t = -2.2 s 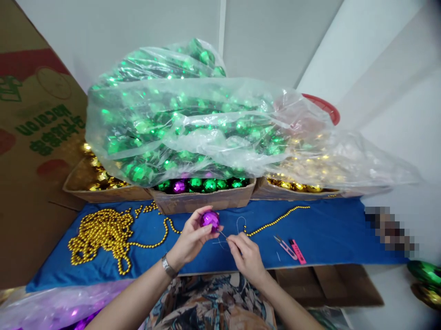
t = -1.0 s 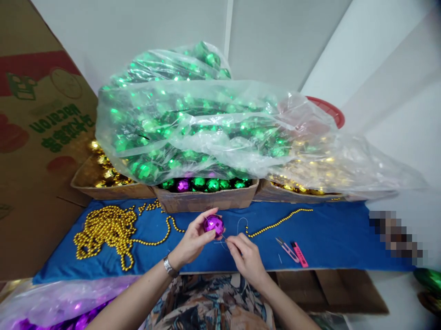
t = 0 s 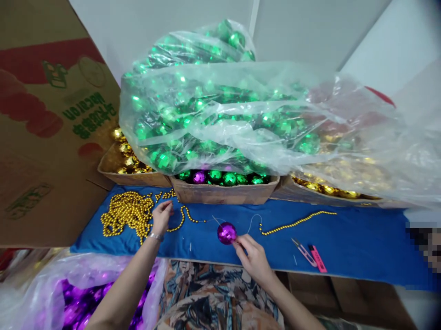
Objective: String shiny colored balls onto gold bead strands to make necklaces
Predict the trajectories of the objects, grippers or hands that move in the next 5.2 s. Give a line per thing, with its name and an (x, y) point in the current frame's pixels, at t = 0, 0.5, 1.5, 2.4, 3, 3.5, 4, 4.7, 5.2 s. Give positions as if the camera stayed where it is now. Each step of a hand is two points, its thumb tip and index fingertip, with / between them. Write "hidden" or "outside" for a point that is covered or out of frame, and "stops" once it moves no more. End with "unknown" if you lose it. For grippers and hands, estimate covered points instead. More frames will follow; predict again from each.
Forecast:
shiny purple faceted ball: (227, 233) (220, 231) (229, 233) (238, 222) (244, 215) stops
shiny green faceted ball: hidden hidden hidden hidden hidden hidden (234, 187) (225, 197) (229, 210)
long threaded needle: (223, 228) (216, 228) (224, 219) (222, 211) (268, 214) (253, 203) (253, 204) (248, 210) (243, 222)
small gold spacer bead: hidden (202, 212) (223, 224) hidden hidden hidden hidden hidden hidden
left hand: (176, 203)/(175, 203) (201, 212)/(202, 208) (221, 216)/(219, 214) (236, 236)/(235, 224) (239, 211)/(242, 199) (238, 185)/(239, 174) (237, 194)/(237, 177) (229, 205)/(225, 184) (236, 216)/(233, 197)
right hand: (236, 243)/(233, 246) (233, 241)/(229, 244) (243, 234)/(237, 226) (234, 227)/(232, 215) (297, 230)/(282, 219) (272, 227)/(262, 220) (274, 228)/(264, 220) (274, 230)/(264, 223) (255, 232)/(246, 230)

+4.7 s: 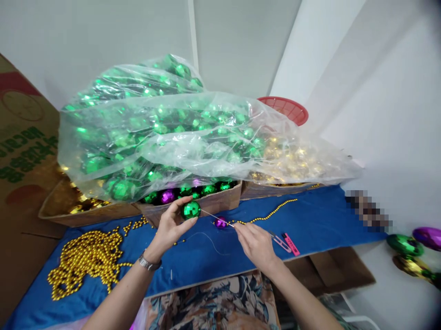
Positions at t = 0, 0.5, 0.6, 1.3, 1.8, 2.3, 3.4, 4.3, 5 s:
shiny green faceted ball: (192, 211) (198, 222) (202, 225) (216, 235) (208, 241) (200, 242) (198, 245) hidden (209, 229)
long threaded needle: (216, 217) (214, 231) (215, 232) (205, 232) (198, 239) (190, 239) (195, 244) (193, 228) (209, 223)
small gold spacer bead: hidden hidden hidden hidden hidden (172, 232) (186, 240) hidden hidden
left hand: (195, 218)/(191, 198) (202, 227)/(200, 208) (201, 226)/(203, 211) (150, 232)/(149, 231) (149, 228)/(148, 228) (169, 232)/(171, 227) (183, 237)/(183, 235) (222, 250)/(223, 241) (204, 238)/(208, 221)
right hand: (241, 230)/(233, 226) (225, 237)/(218, 237) (225, 238)/(217, 239) (225, 243)/(220, 247) (218, 247)/(213, 251) (211, 247)/(206, 248) (210, 250)/(206, 250) (213, 245)/(205, 246) unknown

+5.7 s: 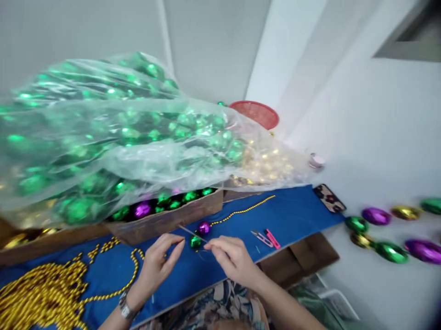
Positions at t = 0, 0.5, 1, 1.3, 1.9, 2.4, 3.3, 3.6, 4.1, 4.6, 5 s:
shiny gold faceted ball: hidden hidden hidden hidden hidden hidden hidden hidden (278, 173) (213, 229) (196, 238)
long threaded needle: (193, 234) (237, 228) (250, 222) (249, 222) (247, 225) (257, 228) (266, 226) (267, 224) (272, 225) (236, 240) (222, 250)
large clear plastic bag of green balls: (124, 142) (199, 138) (161, 143) (165, 141) (184, 136) (166, 148) (160, 147) (180, 141) (141, 149) stops
left hand: (182, 245)/(184, 242) (271, 188)/(277, 177) (227, 125)/(214, 120) (230, 139)/(224, 127) (244, 177)/(268, 176) (210, 113)/(204, 108) (221, 160)/(222, 152) (265, 160)/(261, 154) (283, 179)/(279, 168) (220, 237)/(213, 216) (204, 246)/(197, 223)
right hand: (216, 247)/(206, 249) (255, 245)/(244, 245) (268, 239)/(256, 241) (267, 238)/(255, 240) (264, 242)/(253, 243) (272, 246)/(261, 246) (276, 243)/(265, 244) (278, 242)/(265, 243) (281, 248)/(268, 245) (256, 256)/(248, 254) (243, 261)/(237, 261)

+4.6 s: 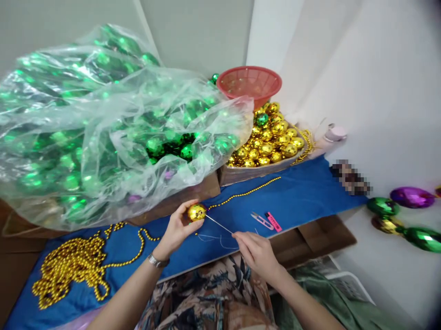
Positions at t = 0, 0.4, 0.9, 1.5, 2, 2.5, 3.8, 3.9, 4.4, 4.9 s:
shiny gold faceted ball: (196, 214) (179, 223) (180, 231) (174, 239) (172, 241) (171, 241) (189, 243) (189, 245) (181, 247) (183, 246)
long threaded needle: (220, 225) (208, 233) (201, 237) (195, 243) (194, 245) (193, 245) (184, 240) (183, 241) (174, 244) (178, 245)
small gold spacer bead: hidden hidden hidden hidden hidden hidden hidden hidden (134, 236) (155, 241)
left hand: (202, 221)/(198, 201) (186, 230)/(181, 208) (183, 238)/(178, 212) (180, 247)/(175, 226) (177, 248)/(175, 227) (171, 245)/(173, 224) (122, 228)/(123, 224) (122, 229)/(125, 224) (134, 238)/(139, 235) (152, 242)/(157, 237)
right hand: (240, 241)/(232, 238) (226, 245)/(222, 244) (213, 244)/(208, 243) (206, 250)/(200, 251) (203, 253)/(197, 255) (203, 251)/(197, 253) (201, 252)/(196, 256) (200, 252)/(196, 257) (193, 255)/(190, 258) (196, 253)/(194, 257)

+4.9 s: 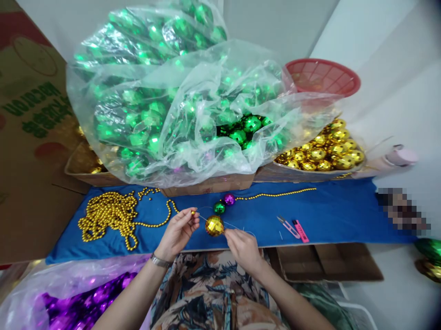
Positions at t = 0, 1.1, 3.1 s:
long threaded needle: (210, 223) (221, 222) hidden
small gold spacer bead: (194, 213) (214, 217) hidden
left hand: (193, 213)/(194, 210) (213, 220)/(211, 216) (214, 218)/(223, 214)

